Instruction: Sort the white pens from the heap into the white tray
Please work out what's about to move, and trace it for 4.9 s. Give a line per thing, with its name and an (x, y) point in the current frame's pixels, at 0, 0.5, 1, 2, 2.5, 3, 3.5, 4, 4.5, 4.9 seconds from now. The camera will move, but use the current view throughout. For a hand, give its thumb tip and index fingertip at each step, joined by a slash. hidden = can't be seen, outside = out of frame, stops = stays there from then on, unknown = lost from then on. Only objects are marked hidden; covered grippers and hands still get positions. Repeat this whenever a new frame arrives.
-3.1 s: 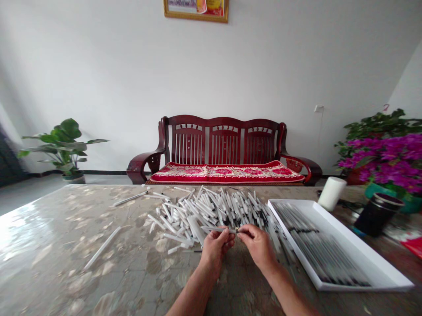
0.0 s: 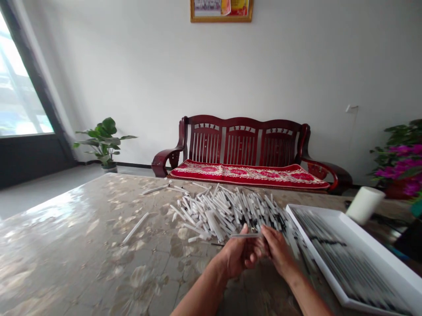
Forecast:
white pen with black tip: (245, 235) (203, 206) (184, 208) (236, 221) (237, 221) (239, 221) (255, 217) hidden hidden hidden
left hand: (256, 228)/(262, 247) (201, 199)/(203, 203) (177, 206)/(179, 206) (230, 214)/(227, 218) (236, 218)/(232, 219) (238, 219)/(234, 219) (252, 228)/(247, 221) (250, 226)/(247, 227) (252, 230)/(249, 231) (243, 228)/(244, 220)
right hand: (262, 225)/(265, 241) (235, 245)/(224, 239) (198, 245)/(189, 244) (249, 223)/(250, 221) (248, 222)/(249, 222) unknown

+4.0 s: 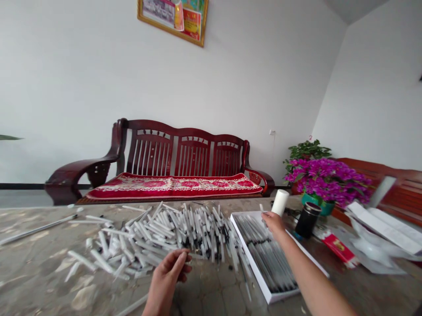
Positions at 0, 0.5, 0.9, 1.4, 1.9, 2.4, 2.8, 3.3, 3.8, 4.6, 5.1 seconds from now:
white pen with black tip: hidden hidden hidden hidden hidden hidden hidden hidden (149, 283) (162, 270) (166, 271)
left hand: (189, 253)/(188, 253) (192, 257)/(190, 258) (182, 258)/(185, 246) outside (33, 294)/(2, 281) (128, 272)/(110, 260) (146, 263)/(131, 250) (151, 275)/(147, 245) (144, 263)/(148, 267) (155, 278)/(161, 280) (156, 281)/(162, 283)

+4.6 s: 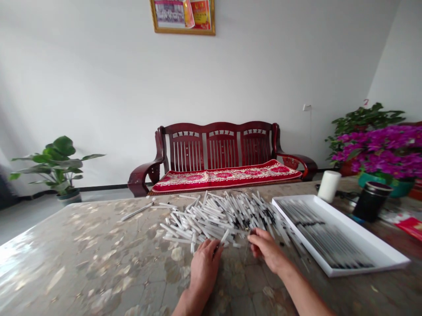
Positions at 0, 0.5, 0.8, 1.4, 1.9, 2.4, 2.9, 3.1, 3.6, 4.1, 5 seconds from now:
white pen with black tip: (222, 241) (226, 242) (226, 242) (227, 244) (230, 245) (224, 243) (216, 236) (217, 235) (220, 232) stops
thin pen refill: (251, 231) (245, 229) (245, 229) (241, 235) (236, 241) hidden hidden hidden hidden hidden hidden
left hand: (219, 246)/(223, 248) (220, 248)/(224, 250) (220, 247)/(224, 251) (222, 249)/(226, 250) (224, 249)/(229, 245) (221, 235)/(222, 240) (218, 235)/(215, 235) (219, 232)/(216, 234) (222, 231)/(218, 233) (223, 232)/(220, 233) (224, 233)/(221, 236)
right hand: (248, 236)/(248, 239) (250, 226)/(251, 228) (251, 226)/(250, 229) (242, 233)/(242, 235) (232, 244)/(232, 242) (237, 240)/(234, 237) (261, 231)/(256, 231) (260, 233)/(255, 232) (242, 233)/(241, 231) (237, 235)/(237, 234) (238, 234)/(236, 237)

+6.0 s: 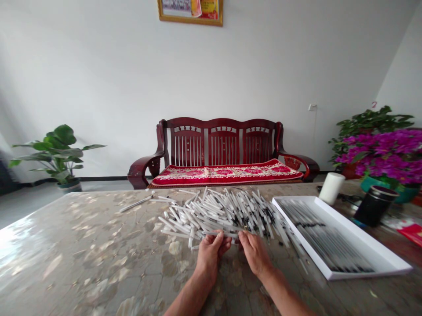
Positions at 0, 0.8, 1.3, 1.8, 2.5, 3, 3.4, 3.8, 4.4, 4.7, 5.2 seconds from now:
white pen with black tip: (222, 233) (221, 231) (225, 237) (227, 240) (223, 228) (223, 228) (223, 230) (223, 231) (243, 233) (288, 216) hidden
left hand: (226, 230)/(222, 235) (225, 229)/(220, 234) (222, 226)/(228, 236) (227, 232)/(226, 236) (220, 227)/(214, 228) (221, 228)/(214, 229) (223, 230)/(217, 231) (226, 233)/(221, 233) (232, 240)/(224, 234) (231, 242)/(225, 238) (223, 236)/(219, 237)
right hand: (238, 230)/(237, 244) (235, 232)/(236, 242) (244, 229)/(247, 244) (237, 233)/(236, 235) (243, 228)/(242, 227) (241, 229)/(241, 225) (236, 232)/(236, 230) (238, 233)/(239, 236) (254, 221)/(251, 225) (288, 206)/(286, 211) (305, 200)/(308, 205)

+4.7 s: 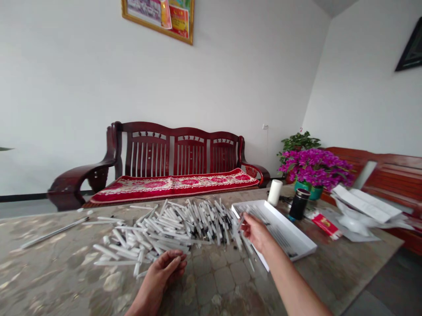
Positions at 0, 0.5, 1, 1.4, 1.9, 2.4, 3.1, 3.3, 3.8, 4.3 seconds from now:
white pen with black tip: hidden hidden hidden hidden hidden (173, 254) (169, 253) (166, 253) (167, 261) (166, 263)
thin pen refill: hidden hidden hidden hidden hidden hidden hidden hidden (217, 250) (197, 270)
left hand: (185, 259)/(180, 255) (178, 254)/(174, 256) (175, 250)/(170, 251) (180, 260)/(180, 260) (180, 263)/(183, 262) (181, 251)/(181, 259) (177, 248)/(176, 256) (177, 247)/(176, 256) (168, 248)/(166, 252) (169, 246)/(166, 252)
right hand: (241, 212)/(240, 217) (257, 205)/(260, 209) unknown

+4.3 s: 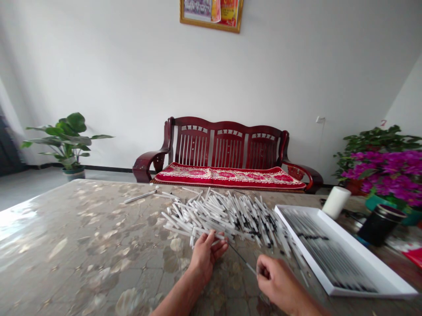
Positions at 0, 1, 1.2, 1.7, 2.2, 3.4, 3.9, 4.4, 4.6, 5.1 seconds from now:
white pen with black tip: (215, 242) (217, 234) (217, 233) (218, 234) stops
left hand: (217, 229)/(214, 233) (220, 232)/(219, 232) (220, 232)/(219, 233) (222, 233)/(220, 234) (225, 233)/(222, 233) (230, 233)/(226, 236) (230, 233)/(226, 236) (231, 234)/(227, 237) stops
right hand: (261, 278)/(260, 282) (252, 233)/(246, 231) (252, 235)/(246, 234) (238, 238)/(235, 236) (237, 240)/(236, 238) (238, 235)/(237, 245) (239, 232)/(237, 247) (237, 233)/(236, 244) (238, 232)/(236, 244) (237, 233)/(236, 247)

